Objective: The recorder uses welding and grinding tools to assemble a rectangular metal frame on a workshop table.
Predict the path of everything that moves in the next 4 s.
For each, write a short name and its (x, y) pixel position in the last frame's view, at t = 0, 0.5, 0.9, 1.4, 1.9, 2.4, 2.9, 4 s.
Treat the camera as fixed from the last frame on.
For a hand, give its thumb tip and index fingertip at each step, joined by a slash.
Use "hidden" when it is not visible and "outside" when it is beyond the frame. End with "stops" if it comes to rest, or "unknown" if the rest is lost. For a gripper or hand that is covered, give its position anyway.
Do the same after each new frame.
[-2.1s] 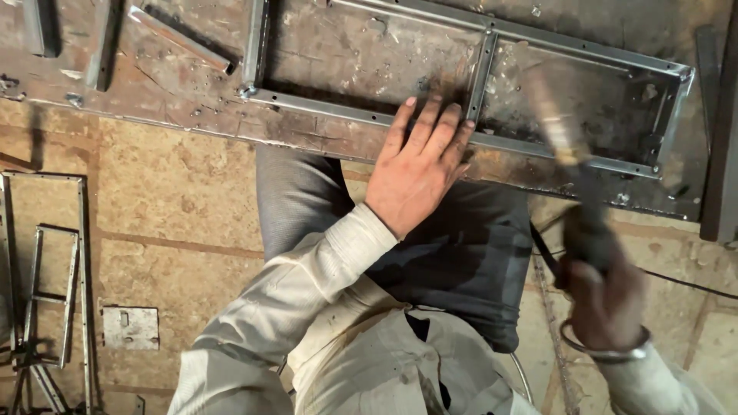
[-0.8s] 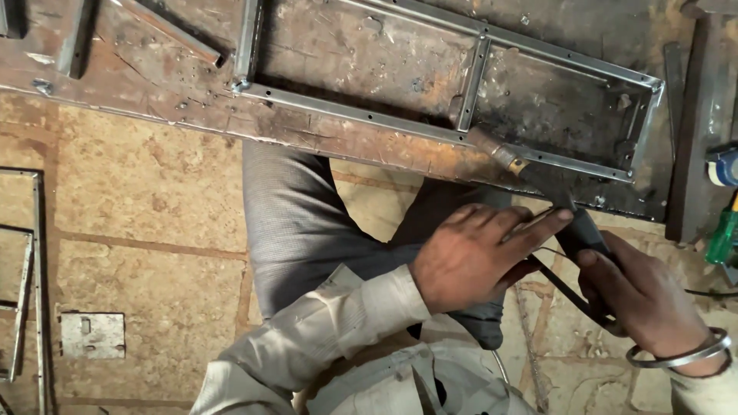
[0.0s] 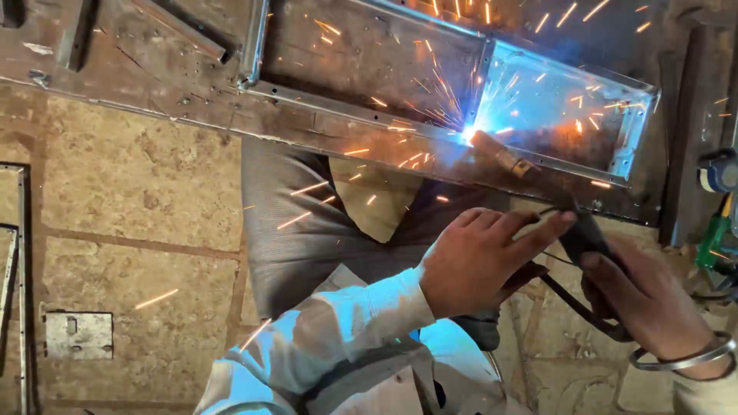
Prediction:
MIG welding torch: (574, 219) (569, 217) (560, 213) (567, 213) (566, 212) (569, 214) (566, 213) (585, 196)
left hand: (542, 278)/(572, 214) (545, 300)/(572, 215) (541, 294)/(556, 210) (541, 291)/(553, 209) (544, 292)/(560, 205) (544, 294)/(559, 208) (541, 294)/(557, 208) (561, 283)/(577, 188)
right hand: (587, 258)/(584, 261) (588, 259)/(585, 272) (576, 251)/(585, 263) (577, 251)/(583, 259) (582, 247)/(589, 259) (585, 254)/(585, 251) (585, 254)/(585, 258) (595, 238)/(591, 250)

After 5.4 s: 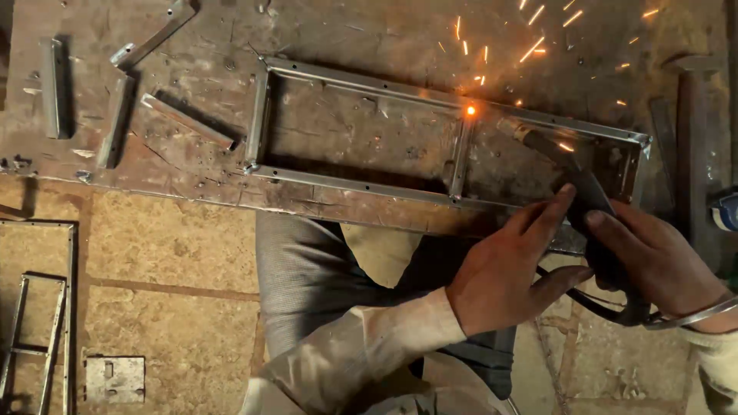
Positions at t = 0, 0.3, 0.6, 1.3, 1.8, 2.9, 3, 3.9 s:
MIG welding torch: (585, 188) (583, 187) (580, 188) (584, 188) (581, 188) (601, 187) (622, 221) (641, 311)
left hand: (584, 278)/(561, 180) (586, 277)/(563, 181) (585, 276)/(559, 182) (585, 278)/(564, 181) (584, 278)/(561, 183) (568, 282)/(555, 202) (554, 280)/(542, 214) (313, 185)/(311, 191)
right hand: (592, 218)/(588, 232) (590, 217)/(585, 229) (586, 214)/(576, 224) (588, 215)/(581, 229) (580, 214)/(575, 230) (608, 242)/(592, 248) (613, 276)/(598, 276) (638, 324)/(619, 325)

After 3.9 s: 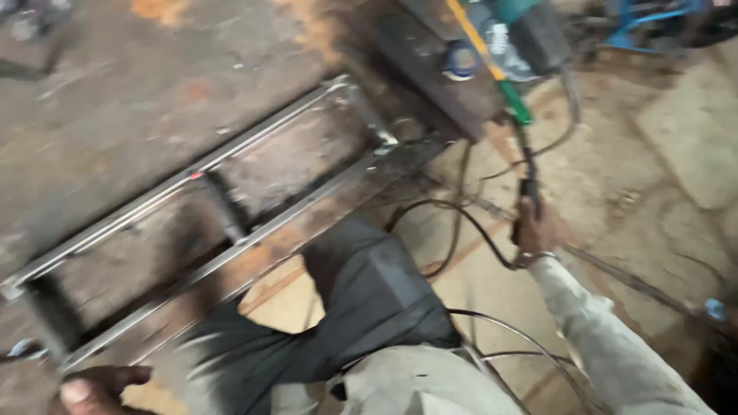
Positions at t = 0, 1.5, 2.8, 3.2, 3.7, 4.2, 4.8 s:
MIG welding torch: (528, 190) (546, 201) hidden hidden hidden (509, 193) (509, 193)
rectangular metal frame with crossbar: (219, 207) (219, 207) (209, 231) (198, 235) (211, 226) (207, 247) (215, 248)
left hand: (94, 371)/(132, 358) outside outside outside (10, 353)/outside (16, 373)/(6, 384) (13, 386)/(16, 384)
right hand: (532, 204)/(527, 213) (529, 213)/(543, 198) (297, 247)/(299, 221) (289, 238)/(285, 227) (275, 247)/(278, 223) (274, 263)/(278, 233) (273, 268)/(282, 239)

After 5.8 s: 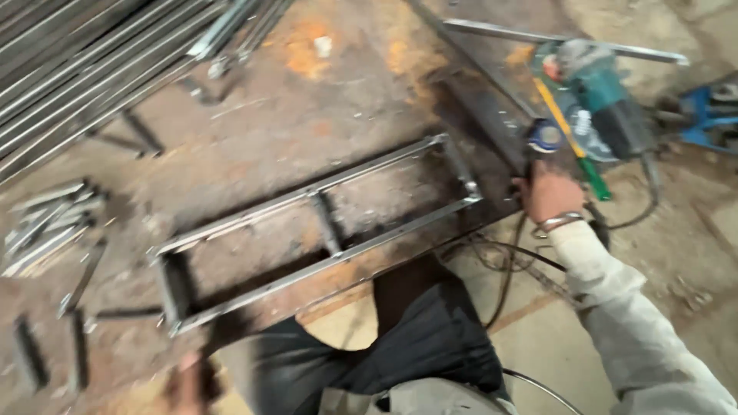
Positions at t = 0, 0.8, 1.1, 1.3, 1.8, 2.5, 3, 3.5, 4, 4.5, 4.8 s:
rectangular metal frame with crossbar: (325, 224) (325, 224) (325, 224) (325, 224) (325, 224) (325, 224) (325, 224) (326, 206) (315, 209) (308, 216) (308, 214)
flat dark metal bar: (470, 138) (470, 138) (470, 138) (470, 138) (454, 128) (275, 368) (262, 355) (350, 324) (475, 253) (480, 249) (531, 207)
dark metal hammer: (494, 133) (432, 213) (503, 132) (551, 145) stops
left hand: (219, 386)/(228, 377) (210, 327)/(229, 305) (205, 324)/(222, 303) (205, 330)/(224, 308) (192, 337)/(204, 317) (289, 329)/(297, 324) (160, 321)/(154, 332) (156, 251)/(143, 272) (160, 259)/(145, 270) (156, 264)/(144, 285) (150, 268)/(139, 289)
right hand: (513, 182)/(539, 171) (491, 256)/(507, 257) (527, 165)/(556, 138) (518, 137)/(537, 119) (489, 137)/(488, 146) (322, 318)/(315, 322) (302, 319)/(300, 323) (382, 313)/(381, 310) (469, 240)/(465, 248) (471, 256)/(471, 263) (549, 215)/(556, 224)

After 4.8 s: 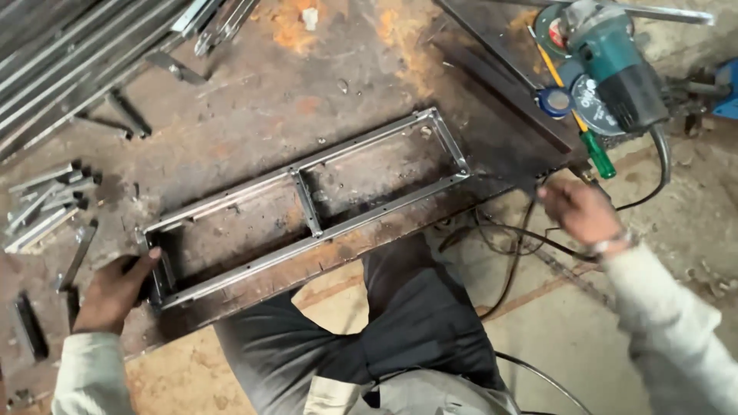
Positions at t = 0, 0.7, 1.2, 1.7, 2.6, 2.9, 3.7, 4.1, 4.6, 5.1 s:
rectangular metal frame with crossbar: (306, 203) (299, 203) (295, 200) (294, 197) (301, 192) (302, 200) (300, 193) (293, 193) (269, 136) (232, 82)
flat dark metal bar: (513, 179) (494, 151) (486, 157) (478, 151) (471, 130) (475, 127) (524, 132) stops
left hand: (156, 251)/(146, 273) (146, 254)/(134, 262) (146, 250)/(134, 274) (147, 249)/(136, 262) (155, 249)/(138, 264) (157, 256)/(139, 275) (123, 253)/(125, 267) (117, 251)/(119, 262) (197, 315)/(170, 300) (236, 283)/(188, 267)
right hand: (540, 193)/(549, 204) (509, 154)/(511, 163) (476, 155)/(482, 152) (475, 160)/(499, 151) (459, 137)/(467, 130) (462, 133)/(479, 124) (407, 194)/(423, 176) (341, 226)/(349, 209) (296, 138)/(322, 114) (249, 50)/(266, 17)

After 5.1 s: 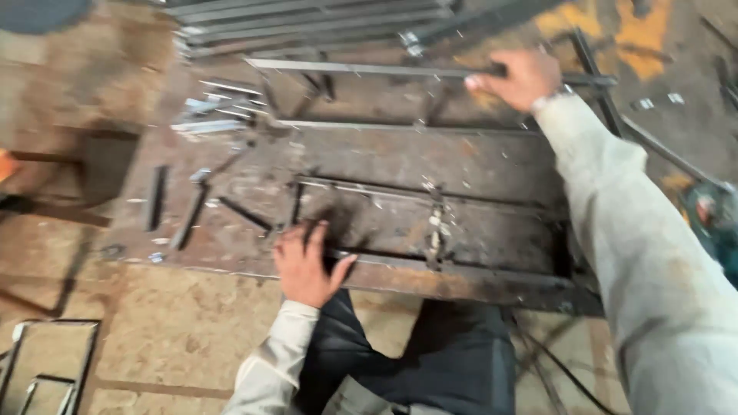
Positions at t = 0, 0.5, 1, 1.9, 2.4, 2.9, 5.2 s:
rectangular metal frame with crossbar: (429, 99) (414, 104) (427, 116) (401, 105) stops
dark metal hammer: (654, 212) (654, 212) (654, 212) (654, 212) (654, 212) (654, 212) (620, 286)
right hand: (468, 85)/(491, 67) (458, 87)/(475, 69) (464, 94)/(481, 85) (607, 315)/(627, 310) (708, 318)/(732, 322) (606, 240)/(630, 235) (601, 351)/(618, 331)

